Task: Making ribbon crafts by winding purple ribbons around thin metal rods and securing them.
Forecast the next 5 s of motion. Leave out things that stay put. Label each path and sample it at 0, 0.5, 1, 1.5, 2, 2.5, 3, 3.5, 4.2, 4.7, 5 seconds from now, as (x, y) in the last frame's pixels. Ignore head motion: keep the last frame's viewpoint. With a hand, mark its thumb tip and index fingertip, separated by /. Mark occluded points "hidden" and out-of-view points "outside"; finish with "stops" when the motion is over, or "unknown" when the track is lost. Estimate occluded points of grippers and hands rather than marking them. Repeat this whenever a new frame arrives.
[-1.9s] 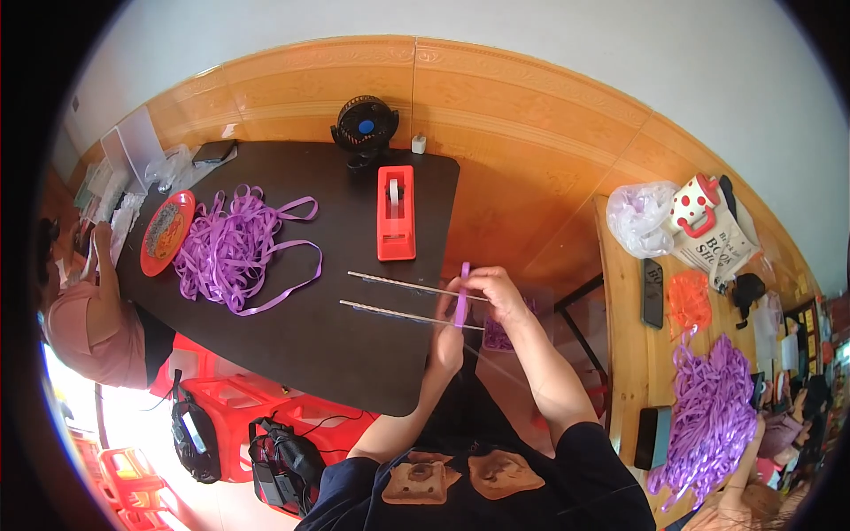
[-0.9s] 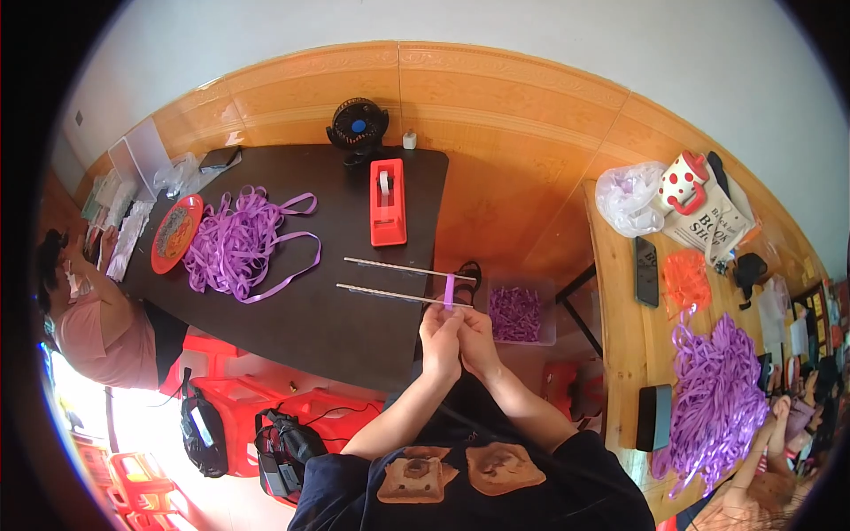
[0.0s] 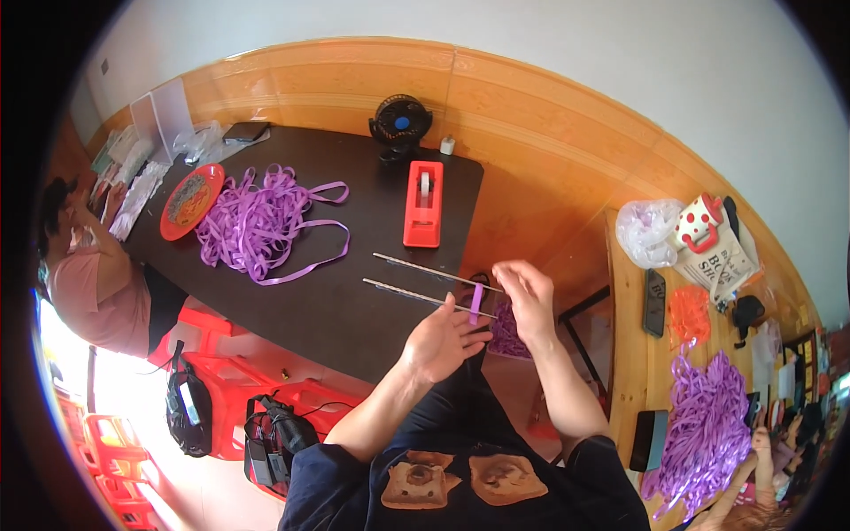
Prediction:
right hand: (501, 271)/(495, 270) (427, 207)/(429, 218) (427, 225)/(427, 232) (427, 235)/(429, 243) (448, 256)/(453, 259) (486, 297)/(489, 300) (479, 302)/(487, 302) (476, 305)/(486, 306) (471, 300)/(489, 300) (490, 305)/(486, 312) (482, 305)/(475, 306)

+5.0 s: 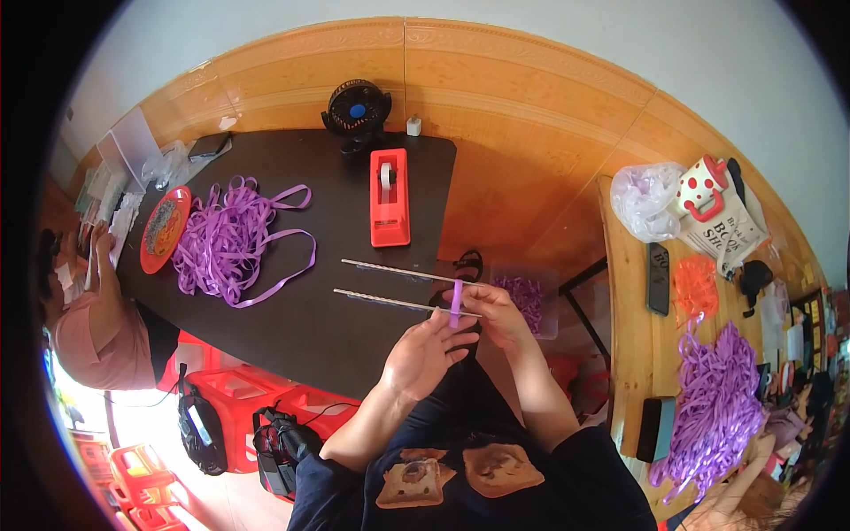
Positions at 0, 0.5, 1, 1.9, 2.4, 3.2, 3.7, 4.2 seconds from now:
right hand: (466, 298)/(459, 299) (450, 298)/(444, 298) (469, 295)/(464, 261) (479, 283)/(483, 254) (451, 291)/(457, 290) (445, 294)/(455, 292) (457, 292)/(464, 293) (466, 301)/(459, 295)

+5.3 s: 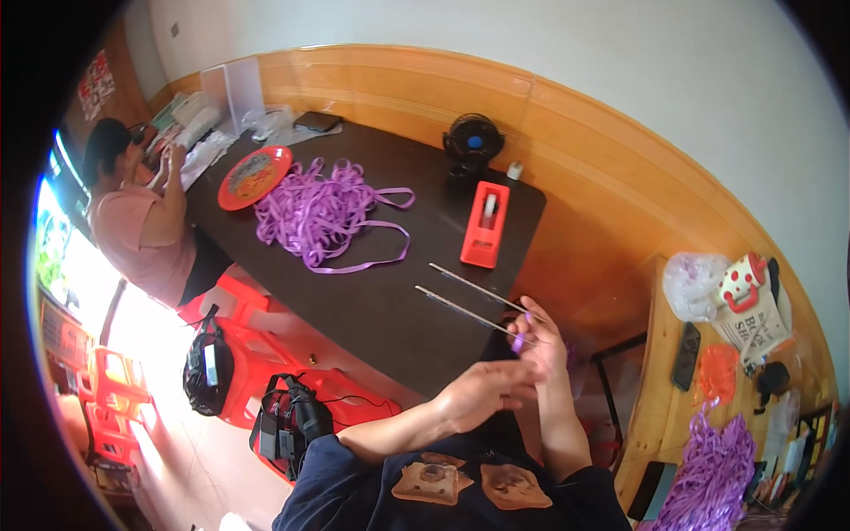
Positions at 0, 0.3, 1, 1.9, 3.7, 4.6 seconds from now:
small wound purple ribbon bundle: (521, 337) (575, 343) hidden hidden hidden hidden
long purple ribbon loop: (389, 252) (389, 252) (487, 359) (543, 395) (517, 397) (529, 357)
left hand: (519, 372)/(537, 371) (395, 288)/(394, 274) (498, 404)/(505, 390) (530, 393)/(533, 405) (512, 402)/(510, 399) (531, 354)/(536, 356)
right hand: (533, 317)/(524, 302) (585, 335)/(583, 320) (513, 393)/(502, 386) (553, 391)/(548, 380) (527, 400)/(530, 392) (554, 325)/(555, 318)

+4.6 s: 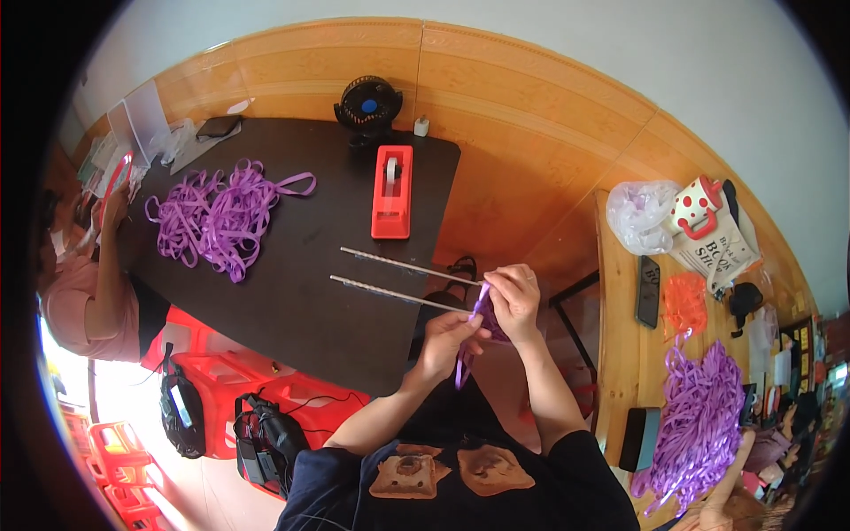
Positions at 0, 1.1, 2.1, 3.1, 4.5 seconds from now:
long purple ribbon loop: (471, 325) (446, 341) (440, 364) (438, 354) (442, 353)
left hand: (475, 321)/(481, 321) (446, 389)/(452, 389) (423, 427)/(431, 433) (412, 414)/(419, 409) (425, 426)/(426, 423)
right hand: (493, 286)/(491, 279) (441, 380)/(438, 379) (450, 350)/(441, 354) (412, 426)/(414, 422) (419, 434)/(418, 429)

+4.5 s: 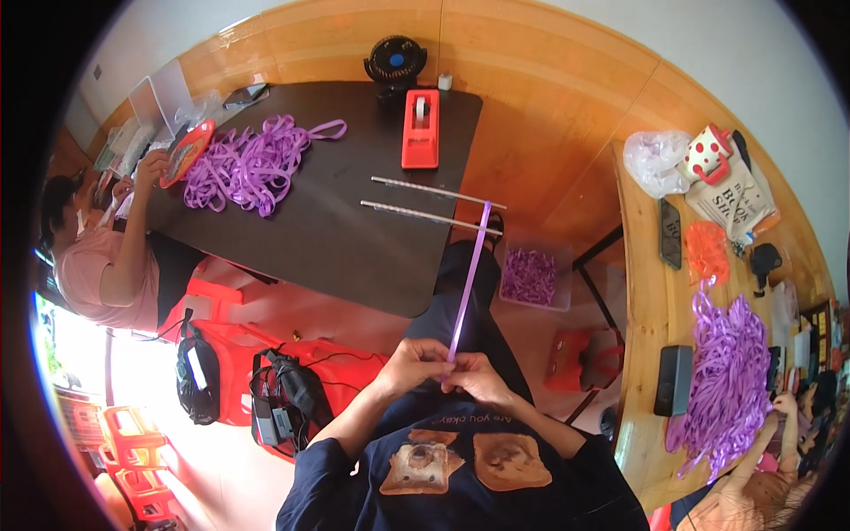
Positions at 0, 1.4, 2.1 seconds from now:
long purple ribbon loop: (467, 289) (513, 308) (513, 322)
left hand: (450, 366)/(451, 363) (517, 279)/(518, 282) (505, 325)/(514, 331)
right hand: (443, 379)/(442, 374) (529, 338)/(530, 323) (523, 325)/(525, 320)

